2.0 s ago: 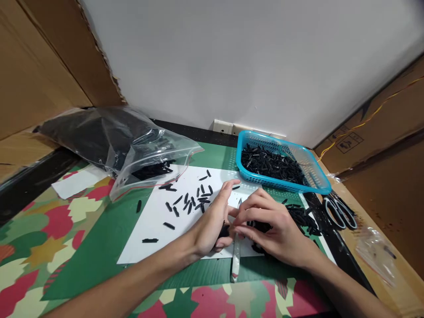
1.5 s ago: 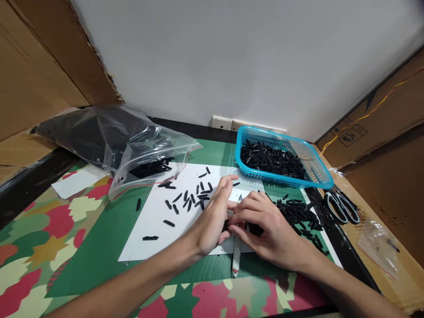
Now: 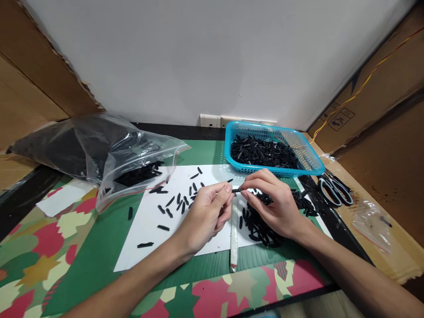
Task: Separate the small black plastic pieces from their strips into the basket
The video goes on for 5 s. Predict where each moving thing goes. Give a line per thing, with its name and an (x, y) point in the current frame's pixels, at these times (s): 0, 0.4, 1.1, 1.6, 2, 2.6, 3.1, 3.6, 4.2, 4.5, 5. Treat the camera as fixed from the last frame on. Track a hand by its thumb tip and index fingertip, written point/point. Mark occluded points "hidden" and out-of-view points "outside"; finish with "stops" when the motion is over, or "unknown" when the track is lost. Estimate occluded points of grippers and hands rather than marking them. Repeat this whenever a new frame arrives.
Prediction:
handful of small black plastic pieces: hidden hidden (216, 222) hidden hidden hidden hidden hidden (215, 216) (219, 230) (218, 228)
small black plastic piece: hidden hidden hidden hidden (239, 190) (238, 191) (236, 191) (237, 191) (248, 183) hidden hidden
left hand: (236, 183)/(229, 207) (237, 183)/(229, 208) (224, 178)/(237, 190) (221, 179)/(234, 184) (238, 187)/(234, 206) (237, 187)/(232, 207) (231, 186)/(231, 202) (233, 185)/(231, 204) (227, 181)/(233, 198) (225, 181)/(247, 192) (230, 181)/(251, 195)
right hand: (245, 193)/(241, 195) (246, 189)/(247, 201) (228, 218)/(221, 215) (223, 226)/(220, 232) (248, 189)/(248, 193) (245, 191)/(243, 196) (244, 194)/(242, 195) (244, 194)/(242, 195) (257, 184)/(254, 186) (259, 175)/(255, 171) (216, 246)/(216, 241)

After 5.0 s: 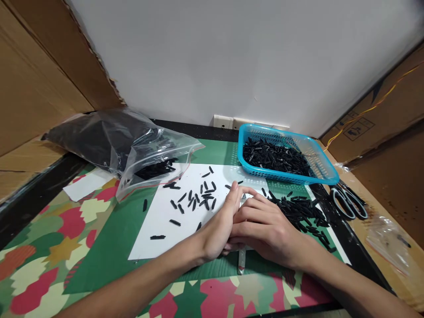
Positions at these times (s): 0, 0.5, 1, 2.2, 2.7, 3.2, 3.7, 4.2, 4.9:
handful of small black plastic pieces: (229, 227) (228, 225) hidden hidden (233, 217) (224, 223) (226, 223) hidden hidden
left hand: (244, 181)/(262, 197) (246, 183)/(250, 203) (252, 188)/(242, 207) (251, 188)/(246, 207) (248, 186)/(249, 207) (241, 184)/(245, 197) (238, 183)/(244, 192) (253, 190)/(242, 209) (246, 187)/(245, 207)
right hand: (228, 244)/(226, 239) (262, 194)/(258, 197) (257, 196)/(254, 196) (260, 197)/(259, 197) (265, 194)/(263, 196) (272, 182)/(267, 175) (243, 229)/(230, 231) (259, 191)/(256, 195) (257, 195)/(255, 196)

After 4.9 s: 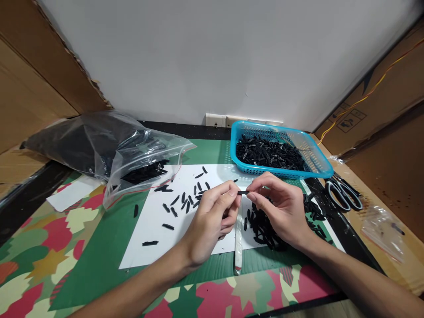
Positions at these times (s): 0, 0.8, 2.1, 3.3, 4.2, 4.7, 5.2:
left hand: (239, 187)/(239, 207) (237, 186)/(237, 207) (227, 184)/(241, 186) (246, 189)/(241, 208) (233, 179)/(243, 191) unknown
right hand: (250, 195)/(249, 195) (248, 194)/(246, 196) (232, 229)/(231, 233) (252, 196)/(253, 197) (272, 176)/(271, 180) (232, 223)/(230, 225) (246, 196)/(246, 202)

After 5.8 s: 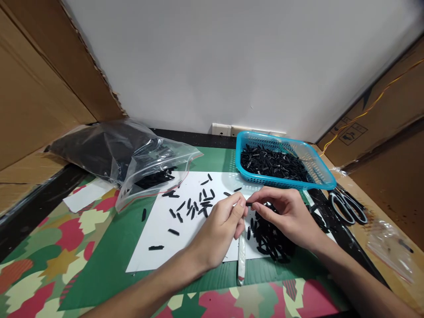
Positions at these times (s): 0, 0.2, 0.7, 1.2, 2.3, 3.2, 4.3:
left hand: (248, 197)/(244, 218) (247, 196)/(244, 218) (246, 193)/(247, 212) (246, 190)/(243, 213) (240, 189)/(246, 203) (237, 189)/(254, 202) (248, 193)/(241, 214)
right hand: (252, 205)/(247, 204) (253, 203)/(249, 201) (252, 201)/(252, 203) (253, 200)/(251, 205) (277, 179)/(275, 180) (241, 225)/(238, 228) (255, 200)/(255, 205)

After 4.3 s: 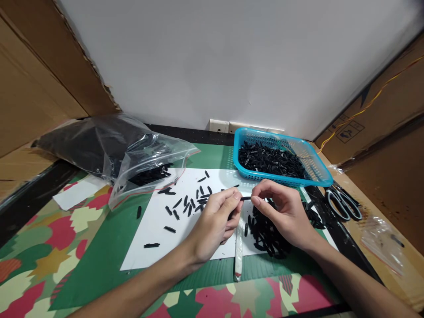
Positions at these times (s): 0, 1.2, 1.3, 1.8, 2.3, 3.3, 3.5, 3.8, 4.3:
handful of small black plastic pieces: hidden (230, 221) (233, 223) (230, 217) hidden hidden hidden (226, 223) (222, 229)
left hand: (245, 190)/(238, 212) (237, 188)/(247, 202) (236, 187)/(247, 200) (239, 187)/(244, 202) (248, 193)/(240, 215) (244, 191)/(236, 213) (244, 190)/(238, 214) (239, 188)/(245, 205) (236, 215)/(238, 201)
right hand: (252, 198)/(252, 203) (280, 171)/(277, 167) (269, 182)/(267, 180) (243, 210)/(247, 219) (250, 199)/(250, 202) (250, 202)/(248, 201) (250, 200)/(248, 203) (270, 187)/(266, 192) (271, 190)/(268, 190)

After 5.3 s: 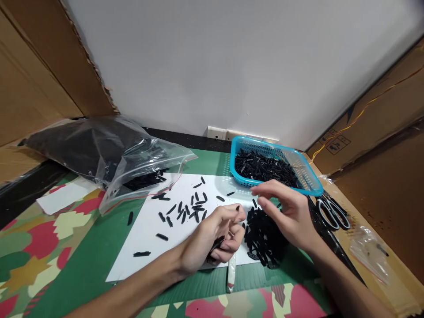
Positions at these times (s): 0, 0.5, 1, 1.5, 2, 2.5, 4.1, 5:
small black plastic piece: (238, 208) (242, 219) (249, 208) (255, 198) hidden hidden hidden hidden
left hand: (242, 211)/(238, 223) (250, 228)/(251, 231) (249, 206)/(246, 222) (243, 202)/(249, 217) (231, 191)/(245, 200) (233, 192)/(246, 206) (235, 198)/(244, 193) (243, 201)/(239, 214)
right hand: (261, 197)/(253, 193) (247, 214)/(246, 219) (255, 205)/(256, 210) (261, 199)/(262, 200) (233, 237)/(229, 238) (244, 212)/(244, 219) (225, 248)/(219, 252) (248, 208)/(247, 216)

